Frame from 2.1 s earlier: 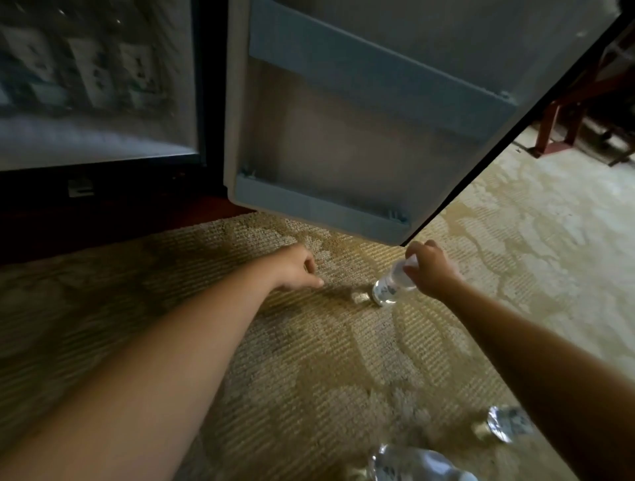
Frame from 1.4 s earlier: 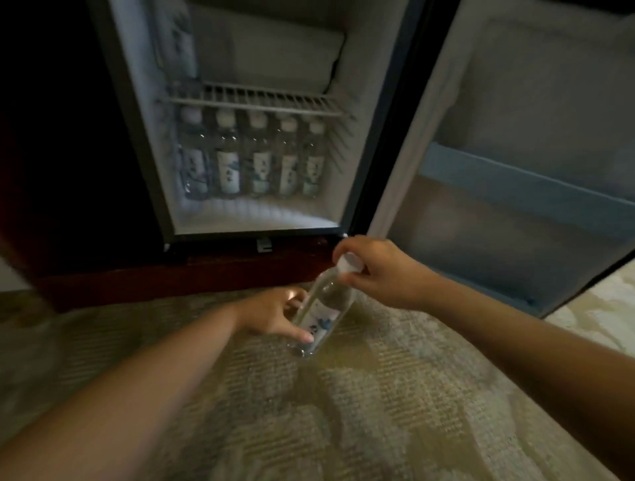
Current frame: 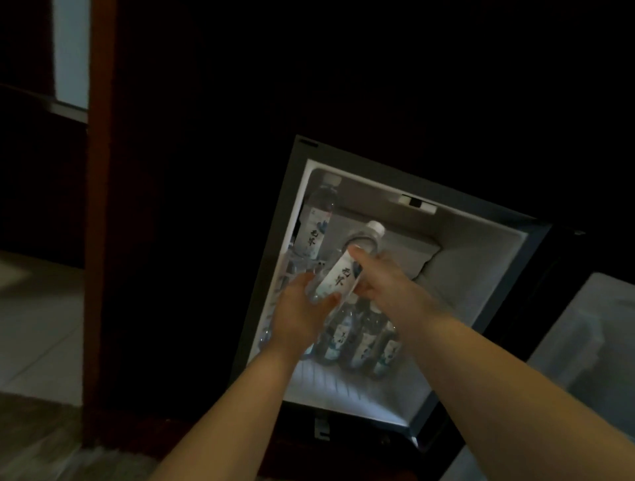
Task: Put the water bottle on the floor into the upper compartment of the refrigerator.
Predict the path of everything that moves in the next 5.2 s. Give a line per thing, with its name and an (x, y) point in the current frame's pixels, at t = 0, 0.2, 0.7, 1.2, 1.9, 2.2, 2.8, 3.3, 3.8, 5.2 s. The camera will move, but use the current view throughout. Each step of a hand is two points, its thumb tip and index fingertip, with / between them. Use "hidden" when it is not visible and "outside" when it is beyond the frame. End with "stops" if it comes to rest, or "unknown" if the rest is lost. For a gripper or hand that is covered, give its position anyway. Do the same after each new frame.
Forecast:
clear water bottle with white cap: (344, 269) (360, 258) (358, 246) (347, 230) (345, 231) stops
left hand: (337, 292)/(326, 276) (342, 288)/(332, 265) (343, 281)/(331, 256) (342, 285)/(329, 270) (346, 291)/(342, 272) (363, 351)/(363, 354) outside outside outside outside
right hand: (346, 248)/(354, 258) (364, 236)/(373, 244) (362, 225)/(376, 236) (343, 217)/(360, 209) (350, 240)/(366, 226) (369, 294)/(364, 285) outside outside unknown

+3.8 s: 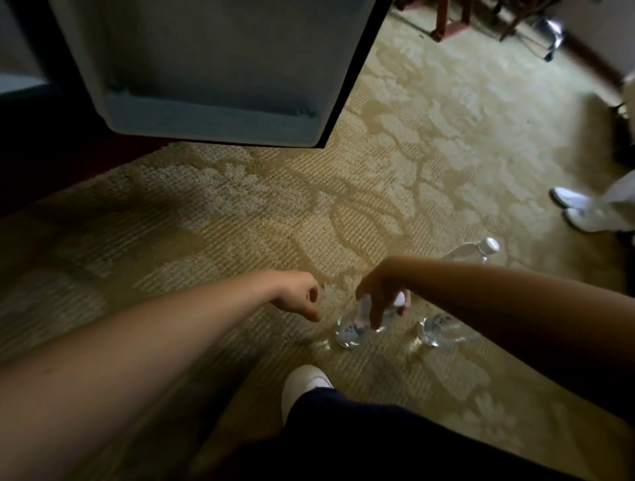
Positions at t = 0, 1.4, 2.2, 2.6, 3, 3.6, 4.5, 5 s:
clear water bottle with white cap: (366, 319) outside outside hidden hidden hidden hidden hidden
left hand: (322, 316)/(315, 298) outside outside unknown
right hand: (372, 326)/(363, 300) outside unknown

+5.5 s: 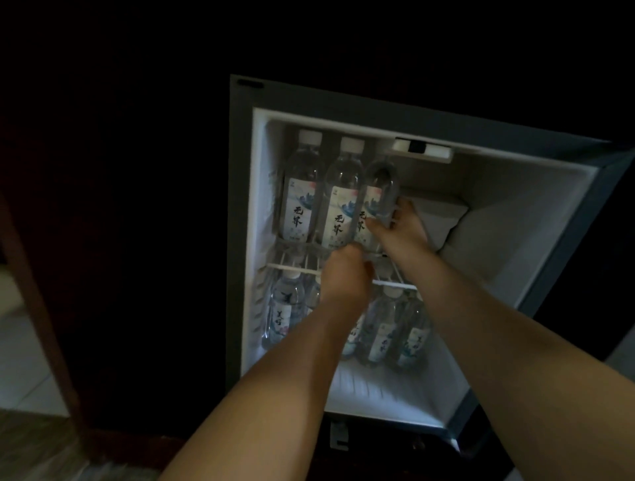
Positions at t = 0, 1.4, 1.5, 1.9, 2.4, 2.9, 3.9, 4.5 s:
clear water bottle with white cap: hidden hidden hidden hidden hidden hidden outside (391, 357)
left hand: (363, 258)/(361, 259) outside outside unknown
right hand: (365, 217)/(385, 200) outside unknown

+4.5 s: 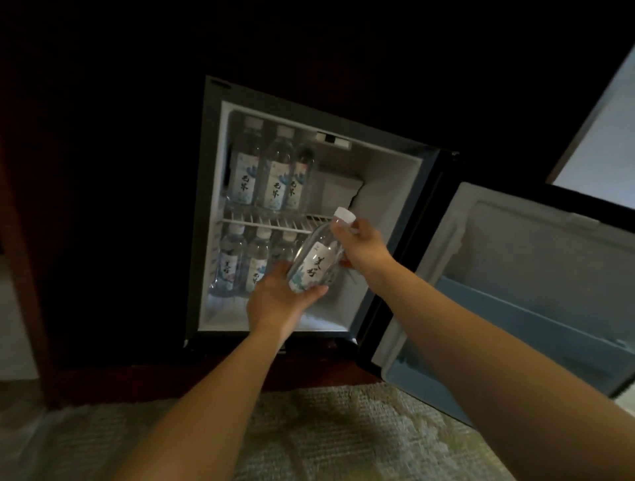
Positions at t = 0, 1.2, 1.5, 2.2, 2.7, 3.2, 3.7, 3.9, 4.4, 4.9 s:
clear water bottle with white cap: (317, 257) (341, 195) (333, 190) (328, 183) stops
left hand: (330, 286)/(305, 274) (330, 223)/(320, 208) (329, 236)/(311, 214) (316, 233)/(311, 220) (322, 304)/(316, 315) (397, 454)/(381, 440) outside outside outside outside
right hand: (331, 220)/(338, 224) (338, 175)/(350, 187) (324, 166)/(338, 176) (317, 182)/(329, 175) (325, 258)/(331, 242) (417, 433)/(413, 424) outside outside outside outside

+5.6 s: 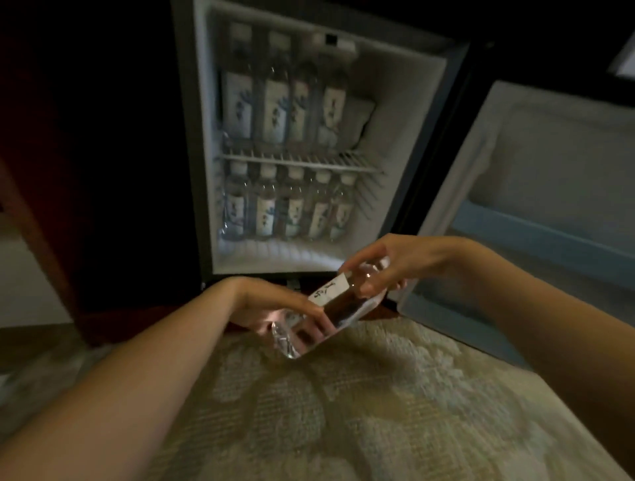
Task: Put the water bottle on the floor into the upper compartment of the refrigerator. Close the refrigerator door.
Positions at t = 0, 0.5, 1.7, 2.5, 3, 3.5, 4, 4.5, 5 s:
clear water bottle with white cap: (327, 308) (315, 209) (374, 129) (365, 113) (368, 114) stops
mini refrigerator door: (546, 223) (546, 223) (546, 223) (546, 223) (546, 223) (546, 223) (546, 223) (546, 223) (560, 246)
left hand: (328, 319)/(335, 332) (318, 219)/(314, 232) (340, 165)/(338, 149) (333, 178)/(318, 149) (327, 183)/(317, 149) (327, 182)/(328, 188) (439, 176)/(431, 191) (574, 131)/(558, 139) outside
right hand: (356, 294)/(336, 279) (329, 178)/(342, 165) (364, 117)/(393, 108) (354, 105)/(372, 98) (357, 133)/(378, 115) (365, 167)/(366, 177) (456, 150)/(438, 156) outside/(621, 99) outside

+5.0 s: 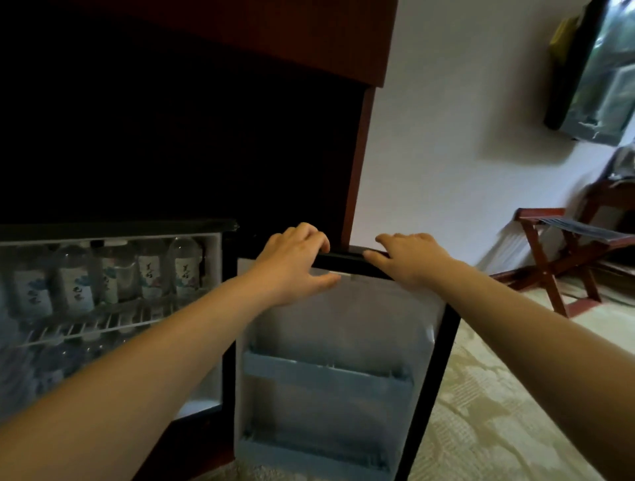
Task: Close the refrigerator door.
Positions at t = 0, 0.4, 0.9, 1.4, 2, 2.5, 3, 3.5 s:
mini refrigerator door: (335, 367) (333, 371) (328, 386) (304, 423) (128, 440) (104, 385) (125, 349) (126, 350)
left hand: (345, 272)/(333, 241) (380, 290)/(366, 228) (383, 300)/(362, 266) (353, 292)/(339, 284) (132, 256)/(165, 276) outside outside outside
right hand: (364, 251)/(380, 244) (376, 244)/(386, 258) (383, 261)/(377, 273) (340, 298)/(338, 306) (110, 319)/(107, 323) (1, 287)/(10, 267) outside/(14, 230) (13, 246)/(20, 235)

